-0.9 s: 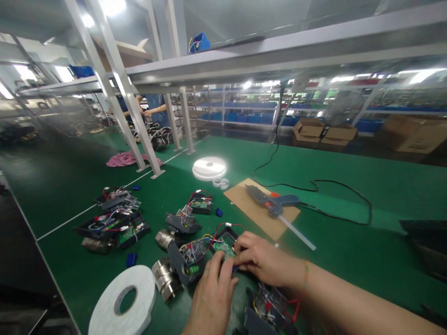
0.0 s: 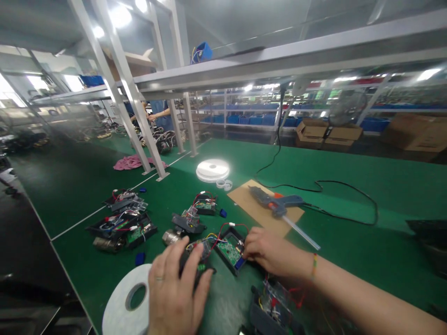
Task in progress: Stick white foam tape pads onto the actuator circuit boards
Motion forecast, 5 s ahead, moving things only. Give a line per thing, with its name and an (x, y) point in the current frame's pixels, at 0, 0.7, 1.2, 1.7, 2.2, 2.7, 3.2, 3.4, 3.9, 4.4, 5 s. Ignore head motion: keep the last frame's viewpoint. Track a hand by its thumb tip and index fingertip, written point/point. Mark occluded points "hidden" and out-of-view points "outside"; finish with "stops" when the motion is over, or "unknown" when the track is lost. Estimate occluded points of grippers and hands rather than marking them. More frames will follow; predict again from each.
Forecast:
white foam tape roll: (131, 300) (131, 300) (131, 300) (131, 300) (140, 290) (140, 293) (143, 263) (192, 211) (203, 209) (203, 208) (202, 203)
valve actuator with circuit board and blue battery: (207, 255) (236, 279) stops
valve actuator with circuit board and blue battery: (191, 218) (191, 218) (196, 218) (197, 226) (192, 233) (190, 233) (193, 231) (214, 228) (216, 228) (218, 229) (185, 232)
left hand: (205, 272)/(204, 249) (236, 303)/(215, 261) (196, 228)/(183, 203) (196, 236)/(189, 205) (163, 306)/(148, 283) (140, 323)/(150, 289) (154, 285)/(154, 257) (200, 225)/(202, 209) (210, 216)/(214, 205) (210, 216)/(215, 203) (214, 214)/(214, 197)
right hand: (249, 258)/(244, 266) (272, 257)/(266, 270) (220, 212)/(224, 211) (219, 222)/(217, 220) (211, 233)/(210, 231) (216, 223)/(214, 223) (222, 218)/(220, 217) (226, 216)/(224, 216) (226, 216)/(222, 215) stops

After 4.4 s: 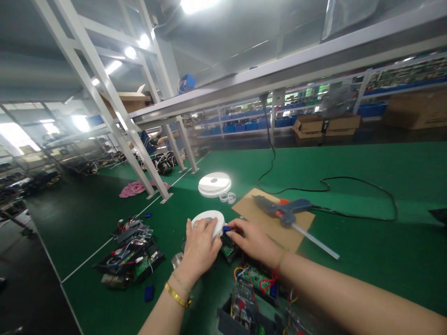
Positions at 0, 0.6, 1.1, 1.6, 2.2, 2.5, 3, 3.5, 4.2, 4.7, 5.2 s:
white foam tape roll: (207, 226) (205, 221) (184, 262) (153, 324) stops
valve actuator with circuit board and blue battery: (223, 248) (191, 256) (202, 255) (200, 253) (200, 250) (200, 251) (200, 251) (200, 250) (217, 260) (211, 274) (211, 274)
right hand: (229, 233)/(225, 232) (228, 230)/(228, 232) (229, 229)/(225, 229) (235, 244)/(227, 245) (239, 251)/(236, 259) (236, 251)/(234, 255) (237, 251)/(233, 250) (238, 248)/(237, 252) (243, 246)/(242, 248) (200, 233)/(202, 235) (171, 255)/(170, 255)

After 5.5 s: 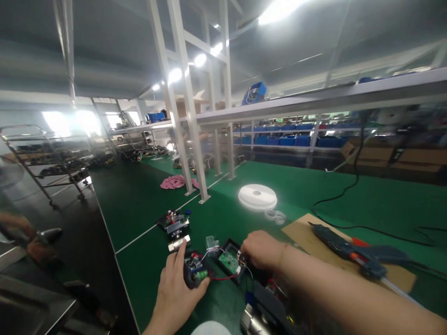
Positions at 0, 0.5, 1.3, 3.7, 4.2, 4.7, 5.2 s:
white foam tape roll: (211, 329) (211, 329) (211, 329) (225, 261) (219, 247) (225, 240) (228, 239)
valve actuator with circuit board and blue battery: (208, 264) (219, 261) (213, 263) (191, 275) (201, 271) (207, 262) (207, 262)
left hand: (201, 275)/(183, 242) (214, 269)/(208, 249) (247, 280)/(244, 291) (244, 276)/(233, 251) (232, 258)/(229, 238) (235, 251)/(232, 232) (239, 248)/(235, 230)
right hand: (254, 258)/(250, 258) (262, 263)/(260, 261) (252, 265)/(256, 260) (241, 254)/(227, 237) (252, 253)/(248, 250) stops

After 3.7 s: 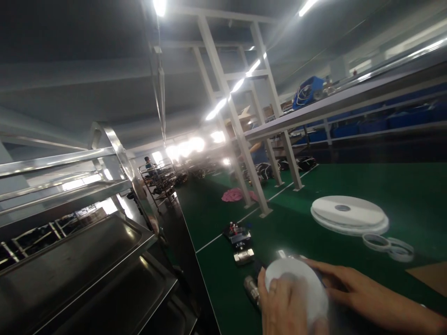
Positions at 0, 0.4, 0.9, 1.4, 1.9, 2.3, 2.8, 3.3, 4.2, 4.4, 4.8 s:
white foam tape roll: (296, 288) (284, 271) (290, 264) (293, 264) (297, 264) (277, 325) hidden hidden hidden hidden hidden
valve actuator with circuit board and blue battery: (257, 290) (267, 289) (271, 281) (270, 281) (276, 285) (291, 283) (284, 287) (280, 287) stops
left hand: (327, 316)/(307, 280) (308, 289)/(301, 262) (311, 280)/(304, 256) (317, 279)/(309, 255) (324, 281)/(312, 250) (294, 334)/(284, 301) outside/(323, 331) outside/(324, 292) outside/(338, 330) (326, 334)/(334, 328) outside/(338, 332)
right hand: (321, 288)/(299, 261) (340, 292)/(334, 286) (341, 291)/(332, 285) (340, 289)/(333, 285) (346, 285)/(341, 281) (343, 281)/(336, 277) (352, 312)/(334, 306) (346, 318)/(330, 316) (348, 317)/(338, 318) (359, 315)/(354, 319) (360, 316)/(359, 327)

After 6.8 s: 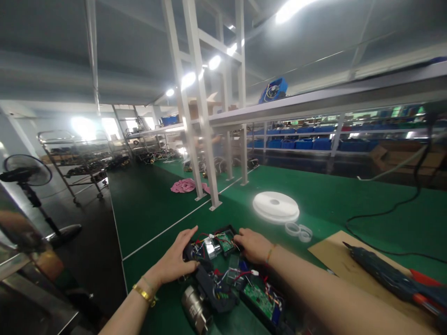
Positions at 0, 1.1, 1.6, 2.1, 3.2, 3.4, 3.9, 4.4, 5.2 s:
white foam tape roll: hidden hidden hidden (193, 280) (200, 233) (201, 227) (210, 236) (213, 237) (180, 247)
valve actuator with circuit board and blue battery: (208, 248) (202, 253) (202, 251) (208, 251) (213, 252) (218, 252) (222, 259) (224, 261) (209, 252)
right hand: (242, 254)/(237, 245) (234, 232)/(235, 241) (234, 231)/(235, 239) (231, 233)/(235, 241) (231, 237)/(231, 238) (231, 238)/(231, 238) (232, 238)/(232, 238) (233, 238)/(233, 240) (235, 236)/(235, 236)

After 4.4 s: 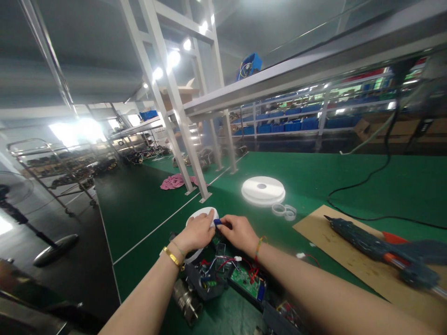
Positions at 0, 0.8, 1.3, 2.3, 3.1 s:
white foam tape roll: (202, 228) (167, 243) (140, 255) stops
valve actuator with circuit board and blue battery: (212, 249) (198, 244) (195, 245) (195, 241) (194, 238)
right hand: (219, 227)/(219, 229) (222, 224)/(223, 224) (221, 226)/(220, 227) (222, 235)/(218, 236) (220, 241)/(218, 244)

